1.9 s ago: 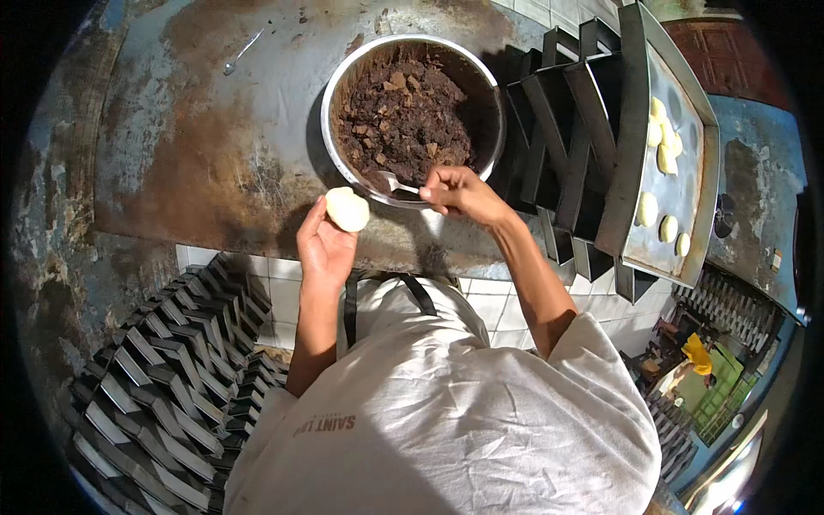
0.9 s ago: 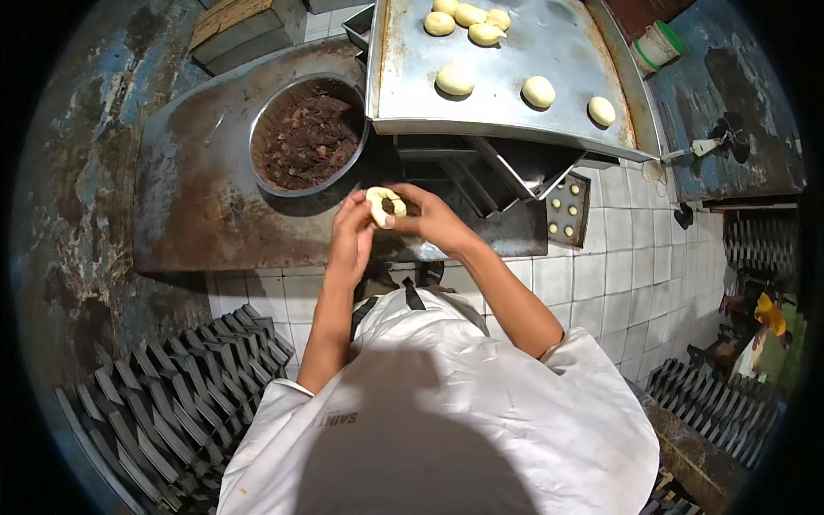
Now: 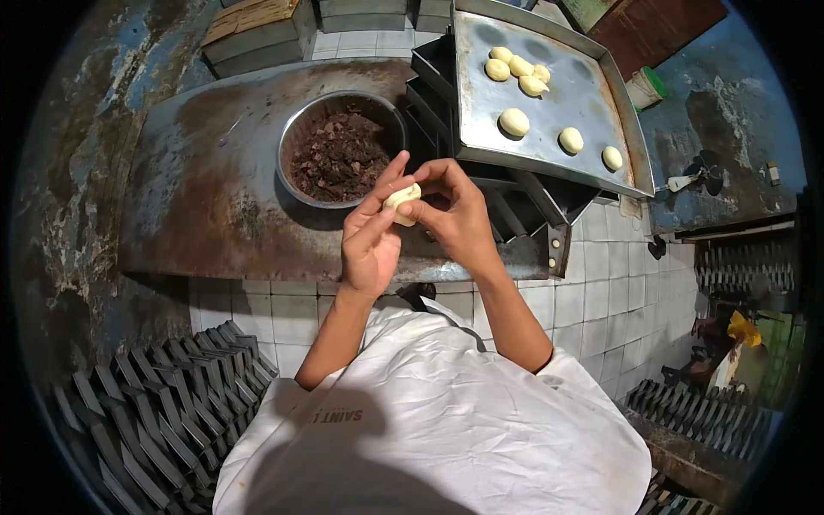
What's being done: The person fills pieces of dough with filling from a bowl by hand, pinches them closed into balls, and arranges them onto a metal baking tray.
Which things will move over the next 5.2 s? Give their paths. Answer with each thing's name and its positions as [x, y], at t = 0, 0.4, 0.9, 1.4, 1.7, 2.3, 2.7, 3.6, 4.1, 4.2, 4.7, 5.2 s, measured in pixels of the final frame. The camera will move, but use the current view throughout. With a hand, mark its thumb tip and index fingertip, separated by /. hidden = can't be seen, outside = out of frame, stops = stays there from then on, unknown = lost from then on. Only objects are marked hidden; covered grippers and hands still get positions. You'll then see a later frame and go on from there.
metal spoon: hidden hidden hidden hidden hidden [475, 238] [475, 238] [475, 238] [460, 241] [457, 241] [447, 243] [324, 177]
pale dough ball: [403, 202] [369, 192] [353, 204] [384, 203] [451, 199] [618, 108] [603, 106] stops
pale dough ball: [532, 85] [532, 85] [532, 85] [532, 85] [532, 85] [532, 85] [532, 85] [555, 77] [568, 141] [516, 162] [355, 254] [281, 232]
left hand: [387, 206]/[410, 183] [348, 177]/[360, 168] [335, 185]/[354, 182] [389, 188]/[402, 193] [451, 161]/[461, 174] [528, 154]/[525, 142] [438, 178]/[447, 171] [479, 160]/[488, 156] [582, 157]/[574, 134] [531, 171]/[523, 154] [325, 241]/[345, 235] [261, 217]/[271, 218]
right hand: [407, 196]/[412, 186] [373, 208]/[372, 182] [353, 217]/[353, 197] [389, 208]/[396, 197] [462, 204]/[464, 182] [616, 125]/[619, 107] [608, 73]/[606, 72] [575, 87]/[567, 80] [600, 127]/[596, 119] [558, 145]/[553, 138] [447, 252]/[453, 234] [337, 179]/[336, 173]

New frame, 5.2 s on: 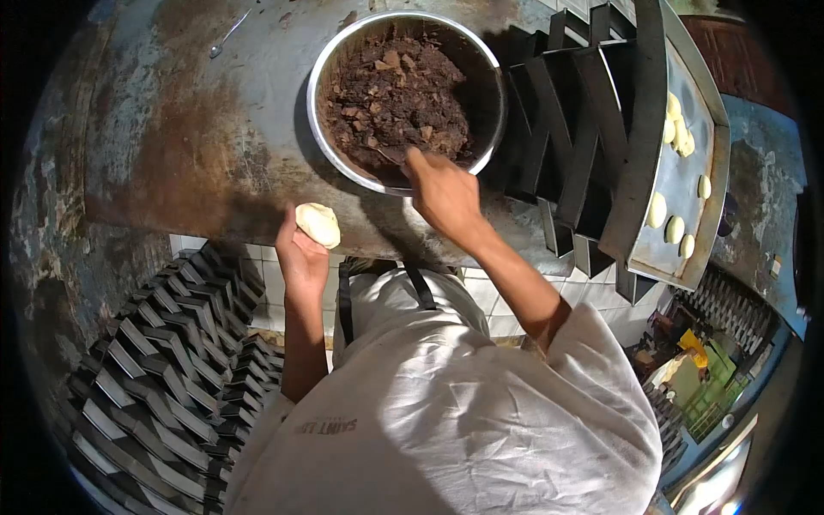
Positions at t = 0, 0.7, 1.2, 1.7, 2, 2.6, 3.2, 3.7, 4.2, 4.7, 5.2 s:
metal spoon: [394, 161] [394, 180] [498, 237] hidden hidden hidden hidden hidden hidden hidden hidden
pale dough ball: [318, 224] [336, 198] [485, 232] [538, 280] [537, 285] [534, 335] [516, 371] [486, 341] [518, 371] [541, 375] [622, 347]
left hand: [290, 209]/[304, 205] [303, 181]/[320, 173] [465, 218]/[489, 213] [541, 286]/[546, 269] [527, 313]/[539, 278] [527, 379]/[561, 348] [520, 405]/[549, 392] [492, 348]/[509, 333] [518, 421]/[547, 396] [543, 404]/[562, 389] [659, 354]/[644, 354]
right hand: [420, 176]/[419, 167] [414, 188]/[432, 197] [500, 254]/[499, 250] [560, 303]/[545, 269] [552, 307]/[568, 285] [538, 349]/[559, 340] [547, 384]/[567, 388] [502, 380]/[522, 386] [525, 398]/[548, 391] [542, 415]/[561, 405] [629, 377]/[646, 365]

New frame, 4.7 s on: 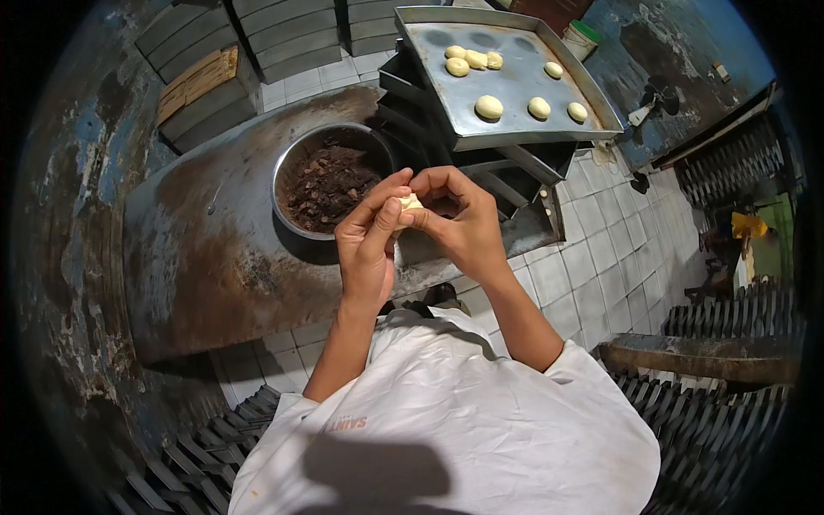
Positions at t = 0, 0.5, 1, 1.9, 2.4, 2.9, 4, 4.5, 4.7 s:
metal spoon: hidden hidden [521, 182] [521, 182] [521, 182] hidden [340, 230] [340, 225] [369, 224]
pale dough ball: [407, 206] [479, 161] [553, 110] [535, 58] [528, 42] stops
pale dough ball: [494, 61] [494, 61] [494, 61] [494, 61] [547, 68] [516, 139] [287, 280] [302, 242] [345, 210]
left hand: [389, 199]/[404, 187] [466, 121]/[483, 141] [561, 114]/[535, 95] [397, 221]/[403, 209] [520, 115]/[522, 115] [536, 145]/[505, 138] [256, 271]/[275, 269] [274, 233]/[289, 229] [316, 203]/[330, 194]
right hand: [404, 211]/[413, 196] [491, 161]/[489, 142] [568, 106]/[550, 101] [510, 30]/[513, 17] [555, 61]/[549, 61] [526, 122]/[526, 116] [336, 213]/[336, 212] [334, 201]/[349, 202] [367, 214]/[378, 209]

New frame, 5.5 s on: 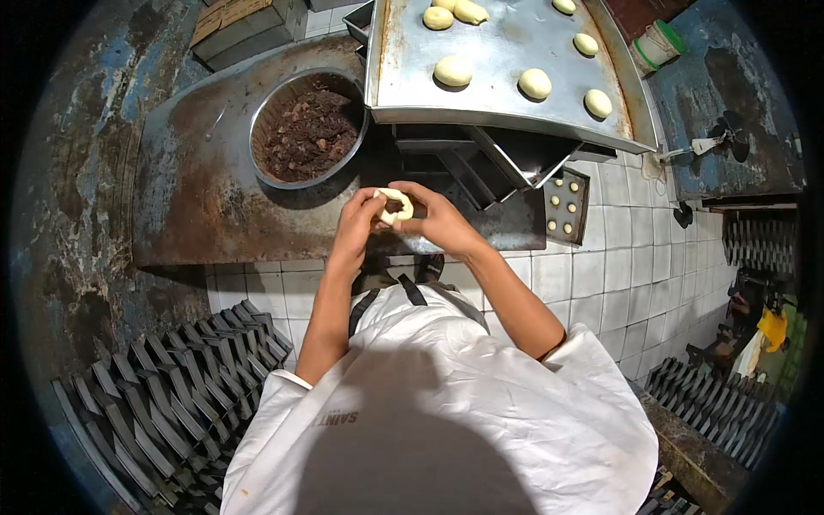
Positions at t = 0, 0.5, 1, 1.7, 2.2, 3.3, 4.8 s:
pale dough ball: [393, 206] [356, 183] [293, 190] [270, 193] [284, 191] [519, 26] [523, 28]
pale dough ball: [470, 12] [470, 12] [470, 12] [470, 12] [470, 12] [470, 12] [342, 196]
left hand: [373, 194]/[384, 193] [341, 182]/[335, 168] [264, 185]/[274, 166] [244, 187]/[261, 176] [247, 172]/[266, 171] [268, 148]/[280, 135] [320, 185]/[326, 169]
right hand: [394, 213]/[389, 190] [359, 206]/[357, 177] [285, 190]/[289, 175] [257, 217]/[246, 190] [265, 194]/[266, 182] [514, 23]/[526, 18] [333, 164]/[362, 155]

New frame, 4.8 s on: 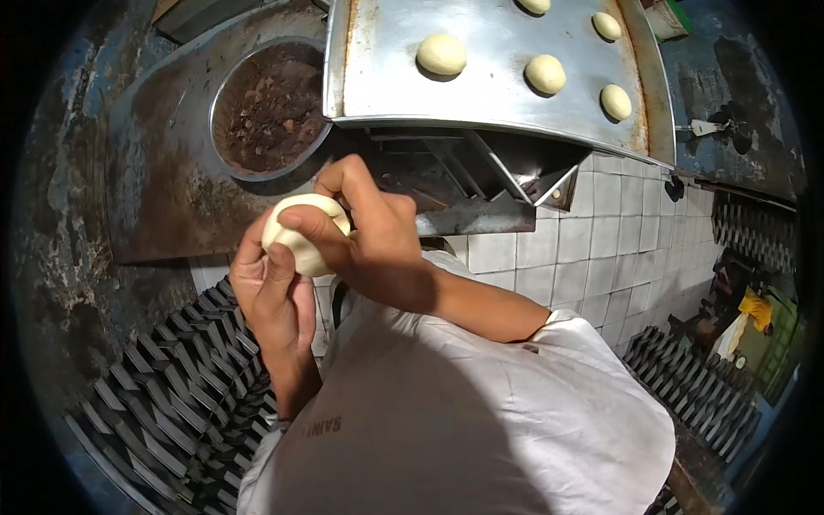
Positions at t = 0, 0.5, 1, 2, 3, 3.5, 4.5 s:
metal spoon: hidden [416, 190] [258, 155] [390, 194] [422, 204] stops
pale dough ball: [306, 234] [257, 230] [203, 215] [299, 179] [355, 219] [323, 225] [234, 254]
left hand: [274, 247]/[282, 206] [244, 231]/[245, 205] [186, 208]/[195, 198] [263, 162]/[279, 151] [310, 210]/[339, 184] [310, 256]/[319, 210] [196, 241]/[223, 235]
right hand: [285, 227]/[322, 202] [420, 197]/[422, 183] [270, 157]/[265, 150] [390, 207]/[393, 203] [376, 196]/[347, 204] [321, 247]/[328, 205] [237, 284]/[230, 266]

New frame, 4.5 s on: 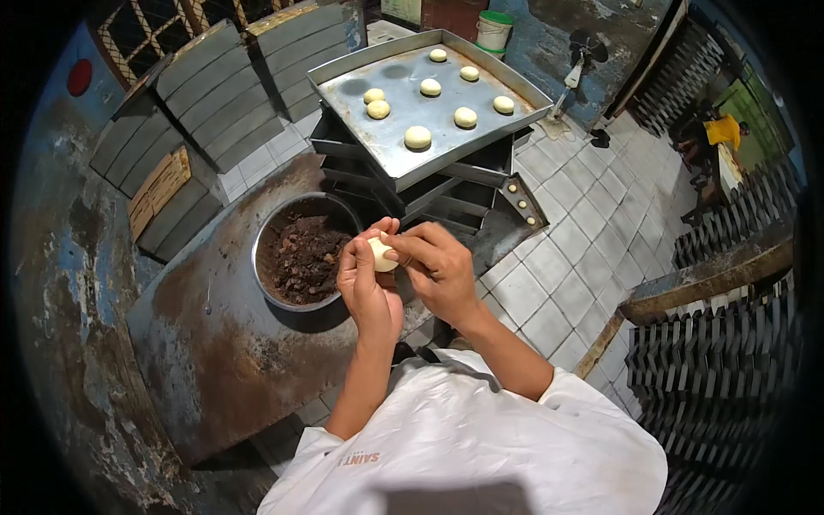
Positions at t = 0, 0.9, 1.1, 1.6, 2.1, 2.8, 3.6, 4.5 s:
pale dough ball: [382, 254] [405, 257] [401, 248] [415, 253] [438, 177] [397, 67] stops
pale dough ball: [377, 109] [377, 109] [377, 109] [377, 109] [377, 109] [377, 109] [377, 110] [405, 269]
left hand: [359, 240]/[376, 231] [395, 246]/[409, 232] [382, 241]/[394, 228] [401, 236]/[410, 227] [419, 145]/[435, 151] [352, 259]/[353, 247] [334, 280]/[337, 270] [384, 267]/[390, 260]
right hand: [396, 260]/[393, 237] [410, 252]/[412, 241] [410, 254]/[408, 228] [415, 245]/[418, 237] [447, 167]/[444, 157] [408, 78]/[399, 66] [389, 110]/[379, 102] [399, 242]/[402, 251]

